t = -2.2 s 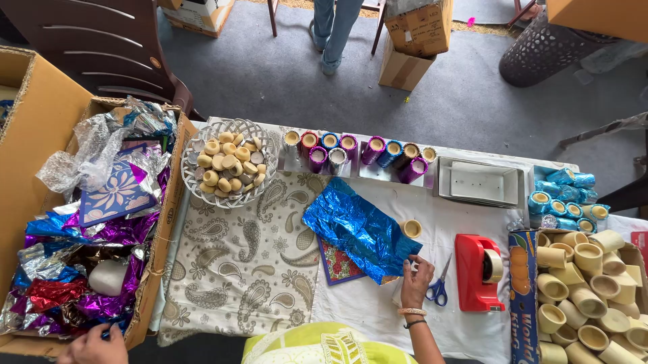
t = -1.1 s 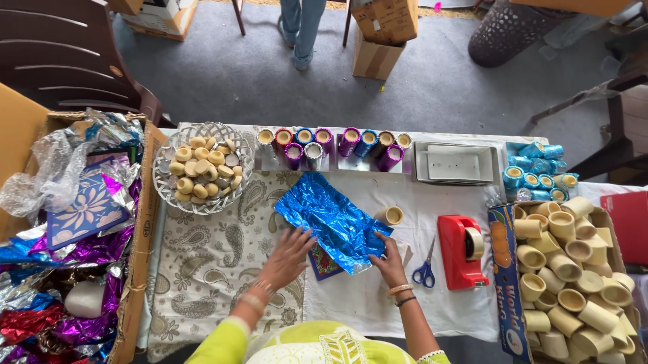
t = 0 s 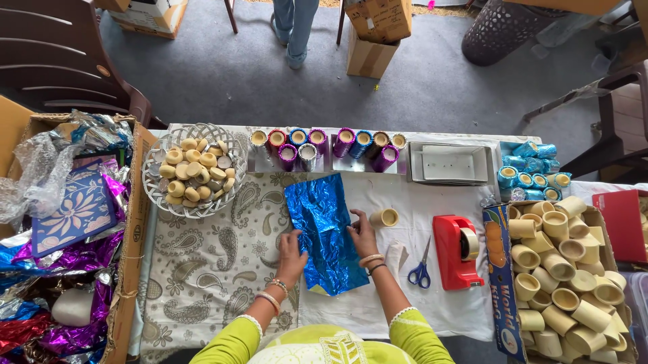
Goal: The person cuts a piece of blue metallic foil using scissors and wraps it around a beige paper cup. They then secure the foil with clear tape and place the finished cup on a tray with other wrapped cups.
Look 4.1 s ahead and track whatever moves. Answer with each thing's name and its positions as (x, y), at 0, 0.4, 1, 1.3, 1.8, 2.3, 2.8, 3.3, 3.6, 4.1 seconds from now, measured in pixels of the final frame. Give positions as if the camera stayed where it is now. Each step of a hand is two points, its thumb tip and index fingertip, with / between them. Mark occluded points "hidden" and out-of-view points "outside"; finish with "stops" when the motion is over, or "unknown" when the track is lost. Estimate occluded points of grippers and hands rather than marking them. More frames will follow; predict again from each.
blue metallic foil sheet: (324, 235) (324, 251) (328, 248) (324, 245) (319, 238) (318, 235) (316, 234) (320, 230) (323, 240) (323, 240)
left hand: (305, 252)/(300, 230) (303, 247)/(301, 235) (300, 221)/(302, 213) (303, 221)/(302, 208) (297, 208)/(296, 198) (294, 200)/(297, 194) (295, 204)/(294, 194) (297, 205)/(293, 205) (297, 209)/(290, 201) (300, 224)/(302, 208)
right hand: (348, 227)/(351, 211) (350, 245)/(351, 233) (344, 215)/(344, 205) (342, 212)/(340, 204) (340, 207)/(340, 196) (343, 201)/(339, 195) (340, 205)/(341, 199) (347, 209)/(348, 210) (348, 207)/(349, 207) (352, 208)/(350, 197)

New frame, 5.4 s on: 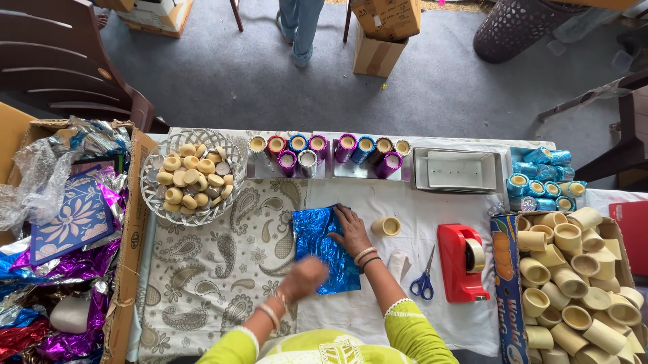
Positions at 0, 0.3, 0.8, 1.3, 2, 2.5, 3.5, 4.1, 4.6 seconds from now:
blue metallic foil sheet: (325, 248) (325, 253) (322, 255) (336, 257) (338, 259) (335, 258) (324, 241) (327, 244) (329, 242)
blue-handled scissors: (425, 277) (425, 277) (425, 277) (425, 277) (425, 277) (425, 277) (429, 284) (384, 270) (380, 269)
left hand: (322, 276)/(320, 278) (304, 217)/(304, 208) (300, 220)/(296, 216) (330, 218)/(328, 215) (329, 227)/(329, 214) (335, 220)/(332, 205) (329, 215)/(329, 210) (328, 231)/(330, 224) (331, 235)/(333, 228)
right hand: (329, 235)/(335, 206) (339, 223)/(343, 203) (343, 214)/(342, 211) (349, 215)/(348, 208) (356, 223)/(358, 213) (350, 220)/(351, 210) (424, 295)/(437, 280) (394, 283)/(381, 266) (391, 282)/(376, 269)

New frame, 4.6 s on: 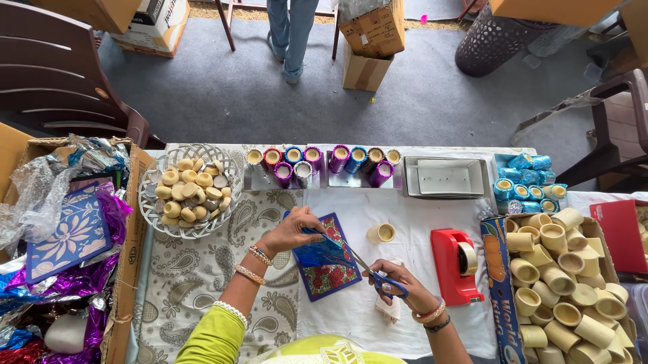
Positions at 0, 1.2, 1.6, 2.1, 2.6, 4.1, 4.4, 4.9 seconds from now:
blue metallic foil sheet: (322, 250) (330, 249) (331, 247) (335, 250) (340, 255) (339, 250) (343, 254) (344, 253)
blue-handled scissors: (373, 274) (367, 269) (367, 268) stops
left hand: (323, 243)/(325, 236) (331, 250)/(333, 243) (332, 252)/(334, 242) (335, 253)/(336, 244) (340, 258)/(340, 249) (328, 248)/(346, 222) (329, 246)/(347, 218) (330, 244)/(343, 205)
right hand: (383, 286)/(369, 274) (375, 287)/(364, 272) (376, 285)/(365, 272) (377, 284)/(364, 271) (372, 284)/(363, 270) (371, 283)/(364, 267) stops

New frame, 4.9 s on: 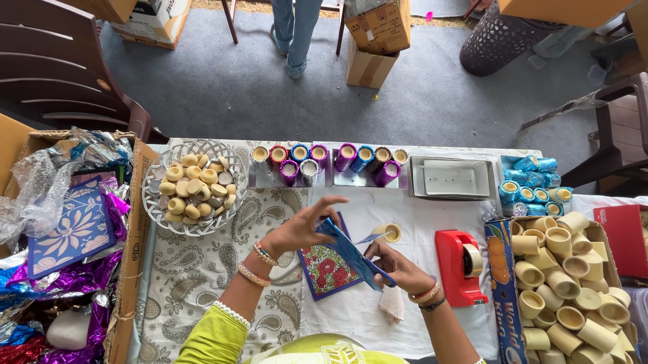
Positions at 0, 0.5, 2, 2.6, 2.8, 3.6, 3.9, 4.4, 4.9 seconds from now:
blue metallic foil sheet: (349, 253) (351, 259) (319, 259) (275, 265) (278, 259) (328, 246) (328, 246) (328, 246) (333, 253)
blue-handled scissors: (369, 264) (367, 267) (418, 285) stops
small silvery foil offcut: hidden hidden hidden (251, 235) (248, 235) (183, 254) (178, 250) (169, 246) (174, 252)
left hand: (335, 243)/(349, 204) (335, 247)/(350, 203) (298, 240)/(290, 232) (250, 245)/(248, 241) (253, 246)/(251, 240) (243, 259)/(232, 238) (232, 256)/(226, 235) (221, 255)/(210, 238) (302, 243)/(322, 232)
right hand: (374, 279)/(367, 263) (369, 278)/(361, 260) (331, 280)/(330, 253) (297, 243)/(300, 224) (295, 251)/(300, 224) (241, 230)/(224, 218) (232, 219)/(225, 216) (244, 236)/(236, 228) (325, 300)/(327, 280)

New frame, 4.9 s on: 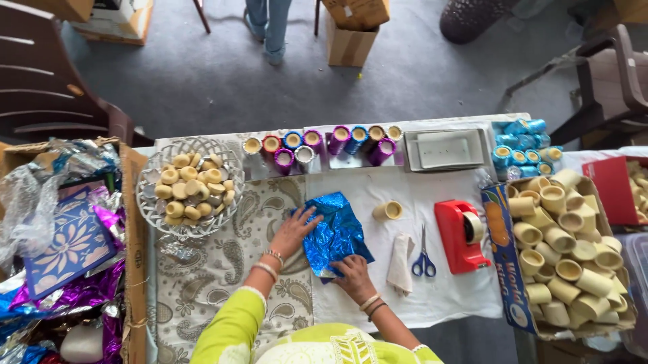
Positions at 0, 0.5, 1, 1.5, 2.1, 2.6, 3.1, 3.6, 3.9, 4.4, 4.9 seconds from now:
blue metallic foil sheet: (335, 235) (320, 243) (327, 266) (328, 240) (323, 242) (327, 241) (328, 232) (325, 227) stops
beige paper cup: (388, 210) (388, 210) (388, 210) (388, 210) (388, 210) (388, 210) (388, 210) (381, 212) (352, 216) (323, 226) (322, 229)
left hand: (303, 229)/(321, 215) (279, 256)/(282, 251) (290, 263)/(290, 253) (295, 234)/(289, 231) (296, 229)/(290, 227) (287, 223)/(283, 218) (315, 251)/(323, 243) (328, 256)/(322, 230) (311, 252)/(308, 235) (308, 261)/(312, 247) (314, 282)/(319, 261)
right hand: (332, 281)/(332, 261) (359, 260)/(358, 254) (359, 272)/(353, 258) (372, 225)/(357, 227) (350, 240)/(350, 238) (357, 239)/(364, 222) (346, 204)/(331, 191) (370, 219)/(387, 203) (348, 227)/(362, 209) (330, 238)/(328, 216) (336, 241)/(328, 223)

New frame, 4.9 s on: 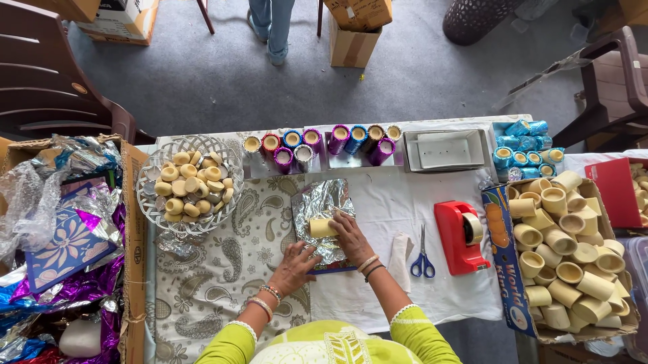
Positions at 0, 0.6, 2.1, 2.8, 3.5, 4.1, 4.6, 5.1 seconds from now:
left hand: (314, 280)/(320, 258) (314, 266)/(312, 255) (312, 229)/(308, 226) (315, 226)/(311, 220) (319, 240)/(329, 229) (320, 243)/(329, 236) (315, 242)/(328, 232) (313, 241)/(327, 232)
right hand: (337, 239)/(330, 221) (339, 238)/(328, 224) (336, 228)/(342, 224) (341, 226)/(345, 220) (342, 225)/(346, 218) (350, 223)/(352, 221) (352, 232)/(355, 223) (476, 254)/(480, 251)

